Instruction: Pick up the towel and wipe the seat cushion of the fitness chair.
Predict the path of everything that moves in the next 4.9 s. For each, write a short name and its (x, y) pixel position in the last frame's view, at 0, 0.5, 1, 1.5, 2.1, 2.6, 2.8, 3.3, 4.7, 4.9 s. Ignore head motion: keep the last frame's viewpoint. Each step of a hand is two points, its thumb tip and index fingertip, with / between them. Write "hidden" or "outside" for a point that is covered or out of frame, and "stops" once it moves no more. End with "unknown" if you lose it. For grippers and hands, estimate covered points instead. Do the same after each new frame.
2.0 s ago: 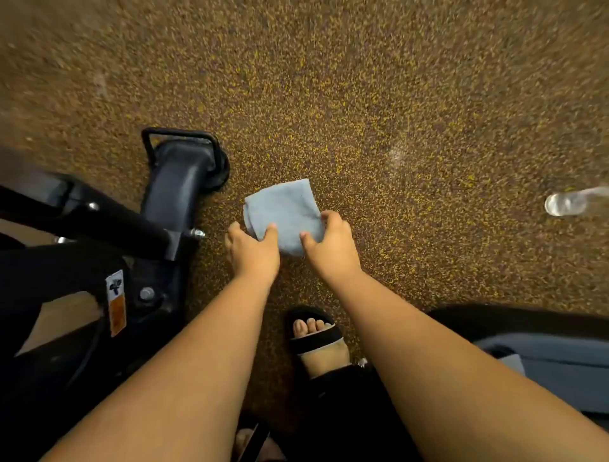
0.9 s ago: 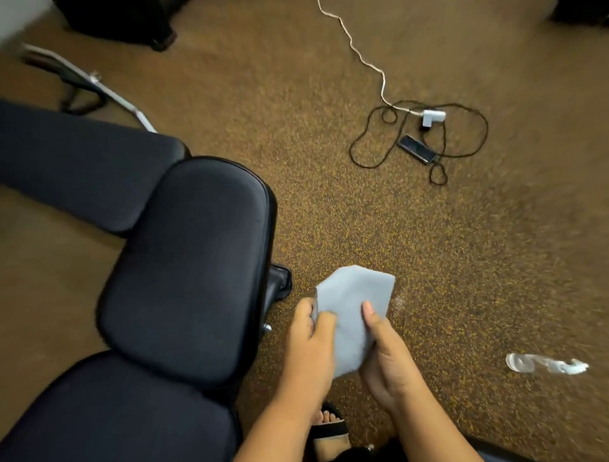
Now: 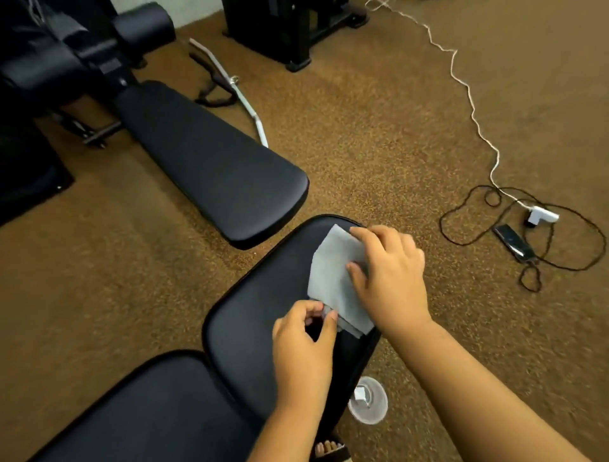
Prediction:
folded light gray towel: (343, 278) (335, 257) (321, 270) (327, 290) (346, 274) (331, 293) (318, 247) (331, 261) (337, 316) (363, 273)
left hand: (335, 312)/(329, 310) (270, 311)/(240, 278) (273, 323)/(247, 286) (274, 322)/(245, 280) (267, 317)/(238, 279) (267, 318)/(238, 280) (264, 317)/(237, 280) (252, 311)/(237, 281) (246, 310)/(236, 281) (246, 310)/(236, 281)
right hand: (352, 268)/(354, 235) (293, 279)/(311, 237) (284, 287)/(291, 233) (299, 307)/(292, 259) (314, 285)/(312, 241) (301, 306)/(292, 262) (280, 262)/(284, 221) (295, 277)/(296, 234) (305, 335)/(300, 286) (326, 282)/(331, 240)

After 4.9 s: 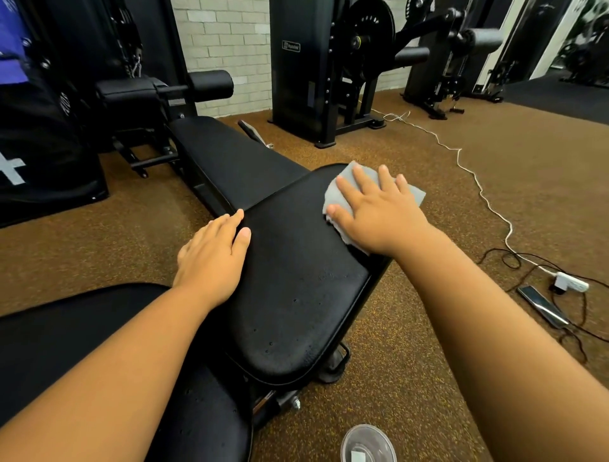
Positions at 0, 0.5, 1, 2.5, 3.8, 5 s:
folded light gray towel: (371, 205) (306, 199) (286, 199) (364, 191) (383, 231) (312, 294)
left hand: (243, 228)/(239, 208) (243, 228)/(237, 207) (244, 230)/(228, 213) (250, 226)/(239, 203) (345, 245)/(327, 215) (352, 281)/(330, 238)
right hand: (332, 203)/(340, 174) (279, 194)/(272, 182) (255, 188)/(270, 189) (364, 174)/(381, 174) (385, 226)/(417, 203) (349, 205)/(347, 181)

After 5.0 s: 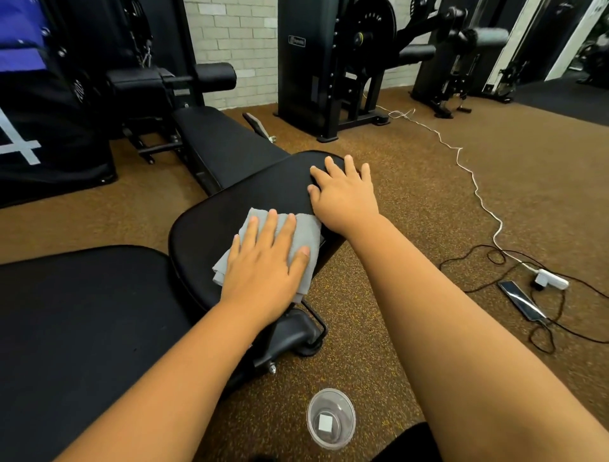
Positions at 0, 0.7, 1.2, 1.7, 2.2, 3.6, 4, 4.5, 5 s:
folded light gray towel: (269, 254) (245, 276) (245, 289) (245, 300) (245, 303) (215, 271) (202, 267) (211, 268) (224, 278)
left hand: (302, 244)/(289, 210) (275, 268)/(255, 234) (284, 301)/(265, 252) (283, 306)/(256, 266) (279, 312)/(257, 271) (236, 255)/(214, 234) (214, 252)/(185, 239) (224, 251)/(198, 234) (243, 262)/(227, 233)
right hand: (312, 184)/(315, 164) (300, 212)/(296, 198) (302, 232)/(291, 219) stops

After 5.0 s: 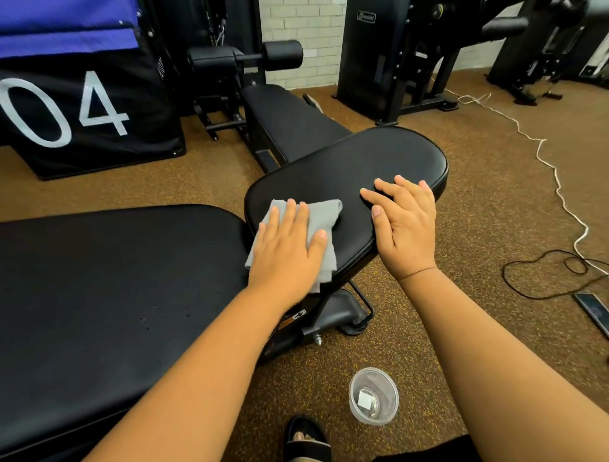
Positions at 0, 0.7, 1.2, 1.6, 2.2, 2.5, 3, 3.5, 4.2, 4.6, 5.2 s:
folded light gray towel: (296, 242) (288, 222) (315, 238) (316, 227) (311, 185) (330, 154) (285, 179) (280, 189) (269, 211) (267, 194) (273, 180)
left hand: (316, 228)/(301, 200) (312, 211)/(294, 188) (339, 223)/(330, 196) (264, 209)/(266, 188) (288, 234)/(266, 234) (289, 233)/(263, 215) (289, 236)/(260, 214) (277, 252)/(254, 223) (228, 300)/(202, 258) (228, 298)/(201, 257) (230, 299)/(203, 266)
right hand: (379, 202)/(367, 190) (378, 204)/(366, 192) (377, 197)/(366, 187) (290, 219)/(296, 217) (287, 197)/(289, 170) (299, 159)/(314, 148) (263, 193)/(260, 173) (258, 203)/(254, 179) (238, 230)/(236, 199) (238, 211)/(242, 185) (242, 194)/(261, 179)

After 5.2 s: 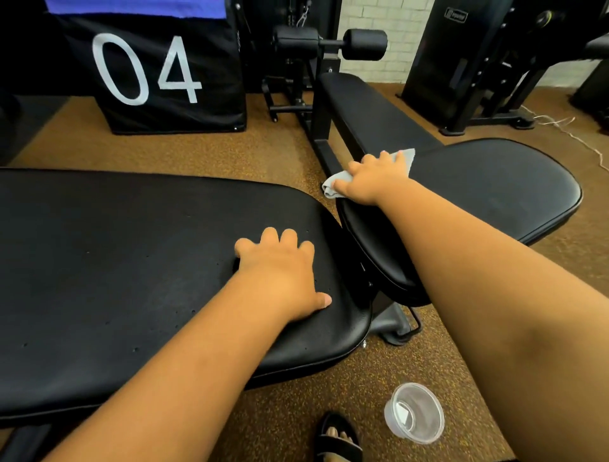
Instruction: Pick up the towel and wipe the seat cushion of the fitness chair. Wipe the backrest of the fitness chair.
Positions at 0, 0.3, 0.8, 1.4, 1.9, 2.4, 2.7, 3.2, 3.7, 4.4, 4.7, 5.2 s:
folded light gray towel: (368, 175) (368, 178) (360, 183) (370, 176) (340, 195) (301, 241) (297, 253) (294, 282) (279, 297) (309, 296) (307, 322) (308, 265)
left hand: (332, 290)/(301, 250) (309, 212)/(283, 176) (299, 218)/(271, 180) (299, 219)/(270, 181) (299, 218)/(271, 182) (225, 239)/(214, 218) (212, 279)/(198, 239) (204, 289)/(193, 242) (198, 287)/(192, 243) (205, 299)/(204, 262) (219, 301)/(214, 271) (221, 301)/(216, 272)
right hand: (336, 184)/(352, 172) (342, 186)/(349, 170) (337, 195)/(339, 176) (346, 177)/(355, 171) (319, 187)/(323, 199) (274, 239)/(281, 217) (276, 257)/(272, 227) (271, 291)/(267, 252) (252, 313)/(252, 265) (284, 301)/(284, 260) (280, 331)/(278, 281) (286, 274)/(291, 237)

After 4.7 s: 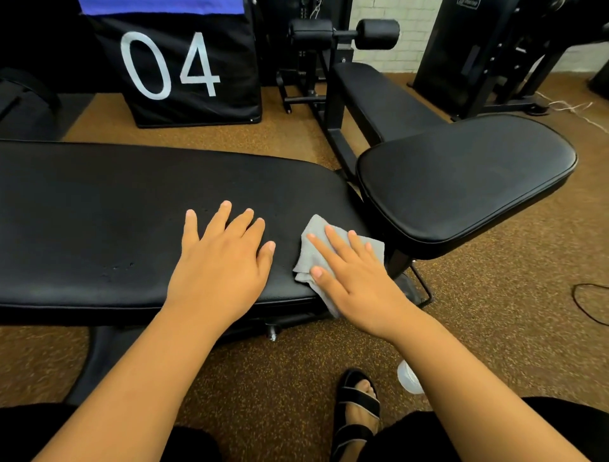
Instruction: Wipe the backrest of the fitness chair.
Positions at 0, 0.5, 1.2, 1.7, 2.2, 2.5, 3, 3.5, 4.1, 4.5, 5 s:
folded light gray towel: (336, 261) (333, 223) (342, 237) (320, 194) (313, 184) (322, 199) (312, 178) (314, 181) (315, 179) (321, 191) (313, 177)
left hand: (268, 239)/(259, 222) (269, 241)/(260, 224) (278, 234)/(269, 213) (286, 227)/(274, 207) (285, 228)/(274, 210) (286, 229)/(274, 212) (284, 227)/(272, 216) (284, 230)/(271, 217) stops
right hand: (315, 267)/(311, 230) (316, 228)/(318, 200) (320, 248)/(325, 215) (303, 201)/(310, 179) (293, 189)/(302, 168) (302, 206)/(309, 182) (293, 182)/(300, 163) (295, 184)/(303, 164) (296, 182)/(304, 163) (305, 198)/(311, 175) (295, 181)/(301, 161)

